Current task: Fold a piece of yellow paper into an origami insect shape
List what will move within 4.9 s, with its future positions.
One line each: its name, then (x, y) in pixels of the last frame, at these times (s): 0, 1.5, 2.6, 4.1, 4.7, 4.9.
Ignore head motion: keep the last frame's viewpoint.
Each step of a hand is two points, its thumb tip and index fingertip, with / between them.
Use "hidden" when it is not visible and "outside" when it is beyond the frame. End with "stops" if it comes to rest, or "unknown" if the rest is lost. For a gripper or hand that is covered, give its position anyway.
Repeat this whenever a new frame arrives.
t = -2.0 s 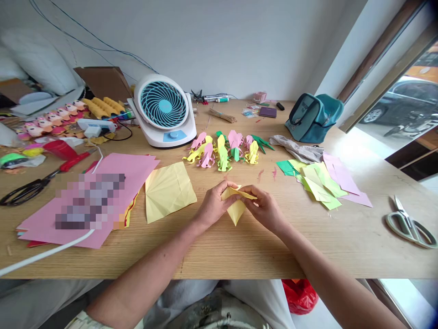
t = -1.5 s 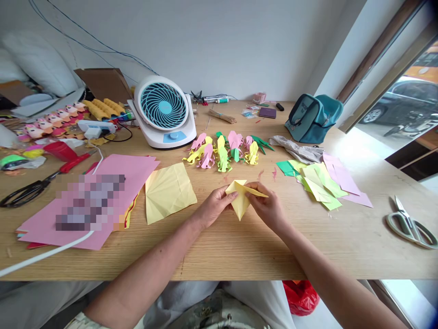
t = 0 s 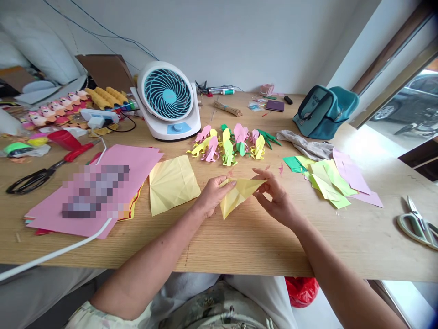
folded yellow origami paper: (237, 195) (234, 202) (237, 205) (237, 207) stops
left hand: (242, 182)/(239, 183) (245, 190)/(242, 191) (247, 212)/(249, 191) (246, 205)/(250, 190) (241, 220)/(252, 194) (244, 222)/(248, 195)
right hand: (255, 194)/(254, 171) (251, 204)/(245, 200) (250, 208)/(245, 208) (247, 211)/(243, 212) (249, 214)/(243, 214) (249, 213)/(245, 216)

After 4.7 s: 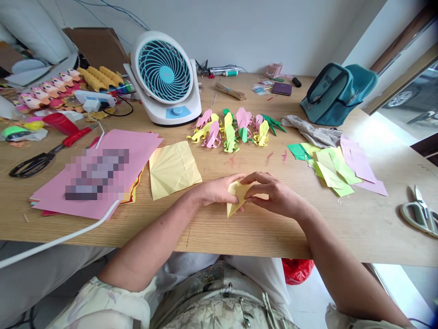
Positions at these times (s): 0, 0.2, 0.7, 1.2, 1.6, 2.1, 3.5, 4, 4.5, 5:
folded yellow origami paper: (237, 194) (237, 195) (241, 194) (240, 179) (244, 178) (244, 182) (240, 175) (239, 173) stops
left hand: (241, 206)/(253, 180) (244, 208)/(249, 181) (253, 203)/(254, 190) (251, 184)/(245, 171) (249, 186)/(248, 166) (244, 191)/(251, 174) (246, 179)/(241, 169) (240, 178)/(238, 166) stops
right hand: (249, 199)/(244, 200) (249, 199)/(245, 201) (251, 197)/(252, 197) (257, 182)/(256, 161) (254, 183)/(254, 177) (254, 188)/(255, 187) (259, 178)/(257, 175) (266, 176)/(265, 174) (257, 176)/(258, 165) (258, 173)/(257, 169)

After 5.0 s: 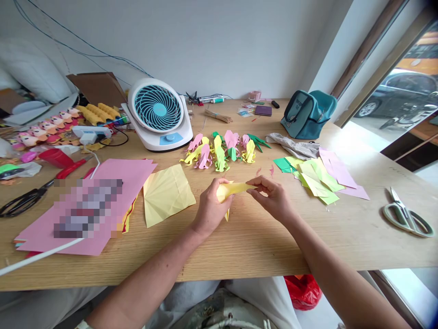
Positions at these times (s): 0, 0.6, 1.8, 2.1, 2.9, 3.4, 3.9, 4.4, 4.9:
right hand: (248, 190)/(247, 186) (250, 189)/(249, 187) (253, 188)/(252, 183) (256, 188)/(254, 189) (253, 189)/(257, 187) (250, 190)/(251, 188) (252, 188)/(251, 189) (245, 195)/(245, 186) (241, 197)/(238, 188)

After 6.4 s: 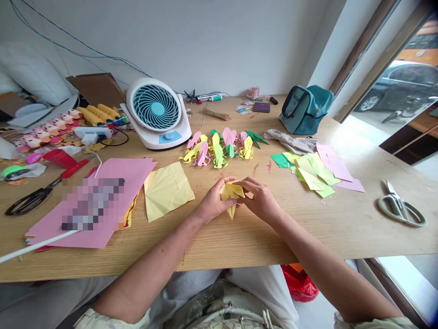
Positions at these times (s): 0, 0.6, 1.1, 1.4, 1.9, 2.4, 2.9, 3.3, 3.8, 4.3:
folded yellow origami paper: (232, 194) (228, 194) (227, 195) (229, 195) (226, 190) (220, 185) (222, 186) (221, 183) (229, 187) (227, 189)
left hand: (241, 200)/(237, 179) (239, 201)/(235, 178) (239, 197)/(233, 174) (236, 202)/(232, 172) (232, 188)/(229, 170) (228, 183)/(223, 167) (231, 185)/(225, 176) (231, 185)/(227, 174) (236, 189)/(234, 180) (233, 187)/(233, 182)
right hand: (239, 194)/(231, 187) (236, 199)/(223, 186) (236, 200)/(223, 191) (237, 197)/(227, 191) (236, 199)/(226, 195) (231, 195)/(230, 199) (231, 192)/(230, 197) (231, 194)/(230, 196) (236, 190)/(229, 189) (230, 196)/(231, 196)

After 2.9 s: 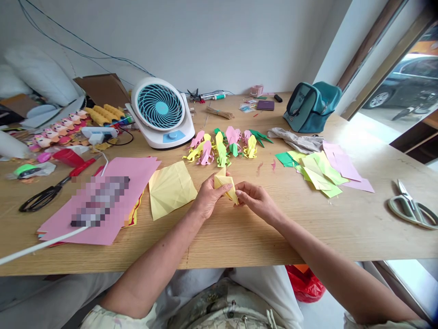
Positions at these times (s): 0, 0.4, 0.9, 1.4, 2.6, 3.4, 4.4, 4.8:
folded yellow origami paper: (226, 185) (225, 182) (233, 186) (231, 188) (232, 181) (240, 184) (242, 193) (242, 192)
left hand: (235, 184)/(229, 175) (235, 184)/(231, 173) (240, 188)/(238, 179) (237, 186)/(237, 181) (230, 181)/(227, 176) (234, 188)/(237, 185) (238, 192)/(242, 184) (239, 192)/(239, 194)
right hand: (235, 191)/(234, 196) (235, 193)/(234, 195) (240, 189)/(233, 188) (234, 195)/(235, 195) (248, 184)/(246, 186) (248, 186)/(252, 184) (247, 185)/(254, 182) (246, 184)/(247, 177)

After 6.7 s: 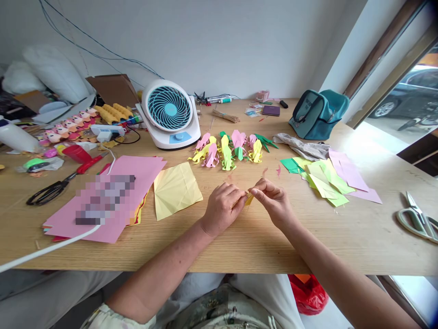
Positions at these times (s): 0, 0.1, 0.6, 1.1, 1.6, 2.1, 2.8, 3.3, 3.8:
folded yellow origami paper: (248, 197) (246, 197) (249, 198) (248, 198) (248, 196) (248, 196) (242, 198) (248, 220) (255, 223)
left hand: (247, 196)/(246, 200) (250, 198)/(247, 200) (249, 196)/(249, 198) (245, 195)/(249, 201) (248, 197)/(248, 191) (249, 195)/(245, 199) (242, 191)/(242, 192) (247, 205)/(251, 204) (244, 217)/(257, 220)
right hand: (251, 191)/(253, 198) (251, 192)/(253, 199) (254, 189)/(256, 196) (256, 188)/(256, 193) (254, 190)/(257, 195) (256, 190)/(259, 195) (251, 191)/(254, 194) (257, 225)/(257, 225) (272, 229)/(255, 220)

